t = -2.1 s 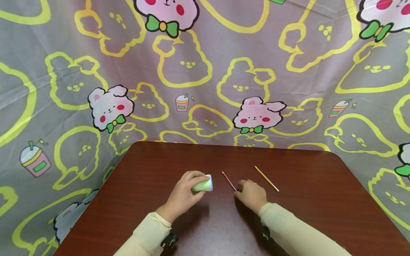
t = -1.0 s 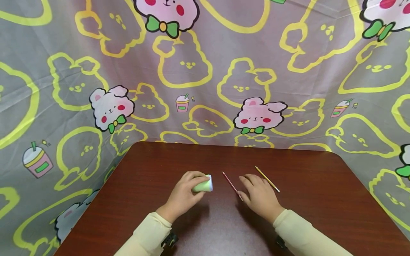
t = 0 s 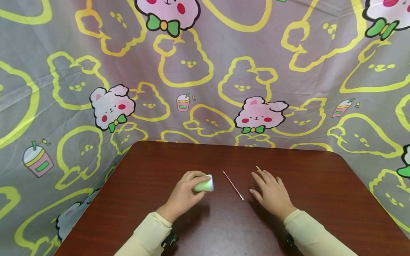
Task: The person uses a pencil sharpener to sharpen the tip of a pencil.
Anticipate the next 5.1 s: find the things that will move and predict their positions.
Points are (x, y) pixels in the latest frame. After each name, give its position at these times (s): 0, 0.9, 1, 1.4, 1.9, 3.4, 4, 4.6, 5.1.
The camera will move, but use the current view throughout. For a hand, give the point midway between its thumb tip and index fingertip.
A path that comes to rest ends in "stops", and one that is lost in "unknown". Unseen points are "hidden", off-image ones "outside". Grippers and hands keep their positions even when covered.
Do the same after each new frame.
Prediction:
yellow pencil: (259, 169) (259, 169) (259, 169) (259, 169) (259, 169) (271, 178) (269, 178) (270, 175) (270, 172)
right hand: (252, 182) (266, 180) (267, 180) (269, 181) (272, 182) (276, 187) (276, 188) (277, 185) (276, 183)

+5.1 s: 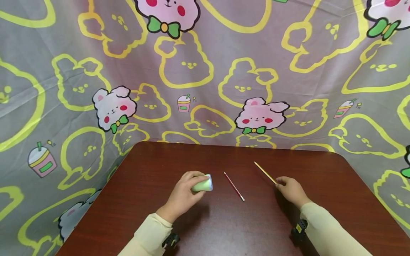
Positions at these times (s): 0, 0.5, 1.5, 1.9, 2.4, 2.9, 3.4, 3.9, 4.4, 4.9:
light green pencil sharpener: (204, 185) (203, 186) (203, 188) (203, 188) (204, 188) (206, 188) (207, 190) (208, 191) stops
yellow pencil: (267, 174) (261, 174) (256, 179) (253, 181) (249, 184) (243, 187) (237, 189) (235, 191) stops
right hand: (277, 184) (272, 185) (271, 187) (269, 188) (266, 190) (260, 191) (255, 192) (251, 192) (248, 192) (247, 192)

